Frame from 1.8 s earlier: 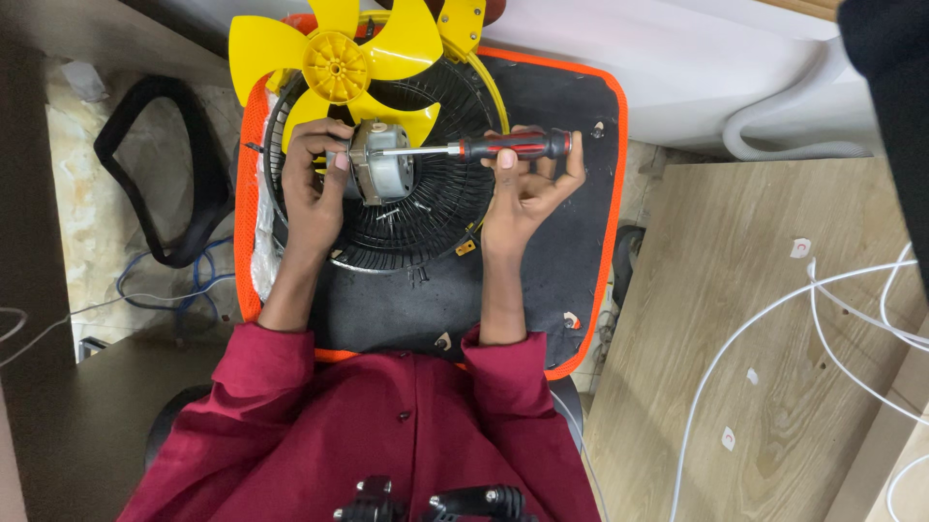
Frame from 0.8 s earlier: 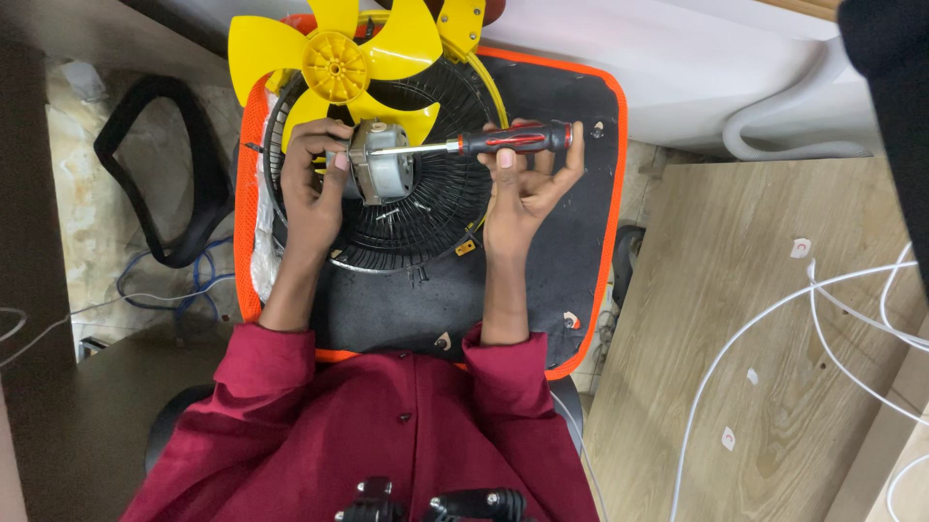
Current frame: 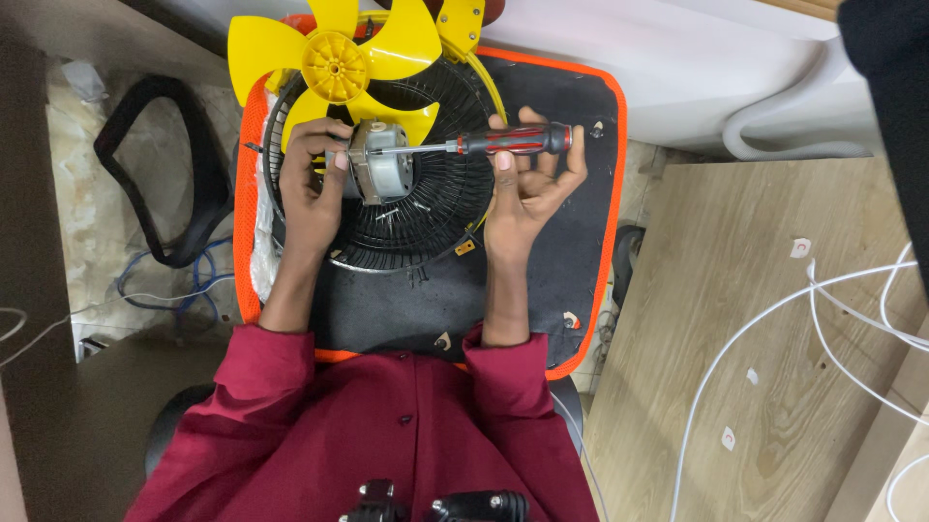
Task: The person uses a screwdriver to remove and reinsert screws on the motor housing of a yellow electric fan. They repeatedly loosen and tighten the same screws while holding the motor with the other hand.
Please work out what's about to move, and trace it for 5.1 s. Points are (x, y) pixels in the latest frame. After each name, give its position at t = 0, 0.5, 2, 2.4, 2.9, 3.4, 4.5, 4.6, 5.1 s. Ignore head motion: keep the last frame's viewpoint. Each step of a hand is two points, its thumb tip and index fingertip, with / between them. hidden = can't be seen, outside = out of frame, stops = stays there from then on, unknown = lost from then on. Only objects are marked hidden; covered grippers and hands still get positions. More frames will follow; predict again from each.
red and black screwdriver: (486, 142) (487, 147) (488, 149) (488, 142) (489, 148) (505, 176) (444, 168) stops
right hand: (499, 157)/(575, 131) (498, 153)/(575, 133) (501, 153)/(578, 137) (501, 150)/(578, 126) (502, 147)/(579, 134) (512, 164)/(582, 131) (414, 213)/(421, 199) stops

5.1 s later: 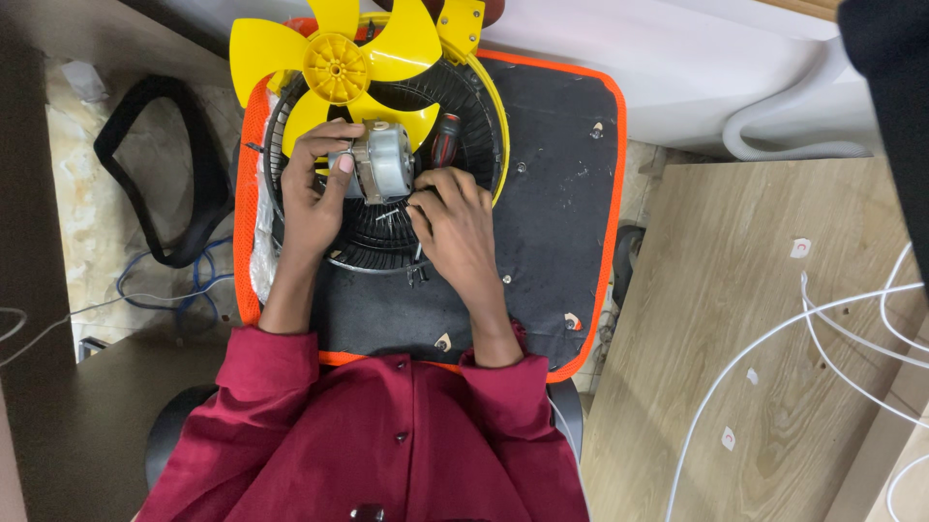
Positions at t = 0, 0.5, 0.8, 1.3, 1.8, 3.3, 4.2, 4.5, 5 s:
long silver screw: hidden hidden hidden (425, 182) (428, 168) hidden (405, 177) (393, 177) (381, 185)
left hand: (352, 157)/(346, 148) (353, 156)/(347, 148) (354, 158)/(347, 148) (352, 157)/(345, 147) (325, 144)/(334, 133) (362, 174)/(338, 150) (379, 189)/(396, 173) (372, 178)/(379, 172) (366, 175)/(364, 174)
right hand: (409, 210)/(415, 203) (424, 203)/(426, 196) (426, 213)/(421, 199) (435, 180)/(433, 169) (436, 152)/(425, 135) (436, 166)/(426, 141) (400, 185)/(405, 157) (394, 187)/(400, 166) (380, 195)/(388, 175)

